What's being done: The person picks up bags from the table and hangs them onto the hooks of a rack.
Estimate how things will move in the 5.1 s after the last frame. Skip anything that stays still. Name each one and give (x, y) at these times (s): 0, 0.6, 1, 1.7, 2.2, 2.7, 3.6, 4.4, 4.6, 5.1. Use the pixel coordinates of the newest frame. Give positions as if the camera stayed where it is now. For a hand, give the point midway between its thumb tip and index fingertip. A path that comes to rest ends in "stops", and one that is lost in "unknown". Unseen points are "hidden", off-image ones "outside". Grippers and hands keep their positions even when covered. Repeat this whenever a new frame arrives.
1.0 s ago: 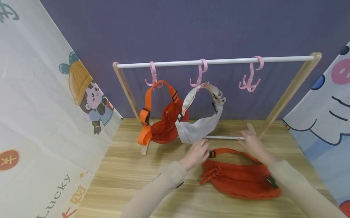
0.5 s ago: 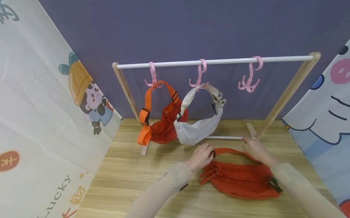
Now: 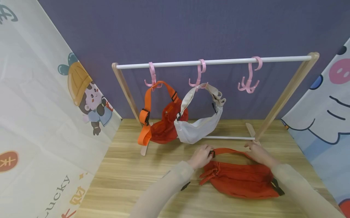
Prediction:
red-orange waist bag with orange strap: (241, 180) (241, 180) (240, 180) (239, 180) (240, 183) (241, 184) (241, 185) (238, 180) (236, 178) (233, 176)
left hand: (215, 152) (215, 151) (213, 152) (211, 157) (211, 161) (211, 164) (210, 163) (208, 152) (208, 150) (211, 151)
right hand: (248, 151) (251, 153) (251, 155) (250, 158) (250, 162) (247, 164) (248, 159) (248, 146) (248, 145) (248, 143)

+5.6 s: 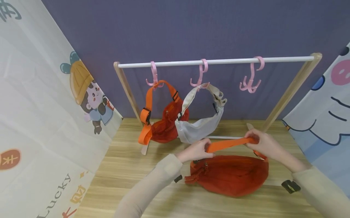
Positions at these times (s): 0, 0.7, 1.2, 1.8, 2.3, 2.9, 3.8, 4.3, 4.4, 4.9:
red-orange waist bag with orange strap: (232, 174) (232, 172) (238, 164) (244, 158) (245, 150) (250, 140) (250, 128) (250, 125) stops
left hand: (215, 152) (228, 145) (232, 141) (235, 129) (238, 116) (243, 102) (245, 91) (247, 87) (248, 86) (249, 84)
right hand: (248, 142) (248, 140) (254, 134) (262, 123) (267, 110) (274, 92) (272, 76) (272, 73) stops

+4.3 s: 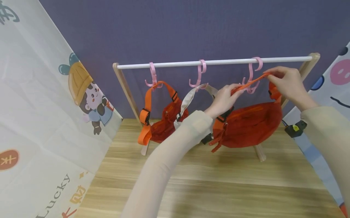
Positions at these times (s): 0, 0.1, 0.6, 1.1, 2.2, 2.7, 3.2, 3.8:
red-orange waist bag with orange strap: (249, 125) (249, 125) (249, 123) (247, 123) (243, 129) (241, 131) stops
left hand: (246, 87) (247, 87) (248, 84) (247, 84) (242, 90) (240, 90) (237, 93) (234, 98)
right hand: (270, 73) (271, 73) (271, 71) (268, 71) (264, 82) (260, 85) stops

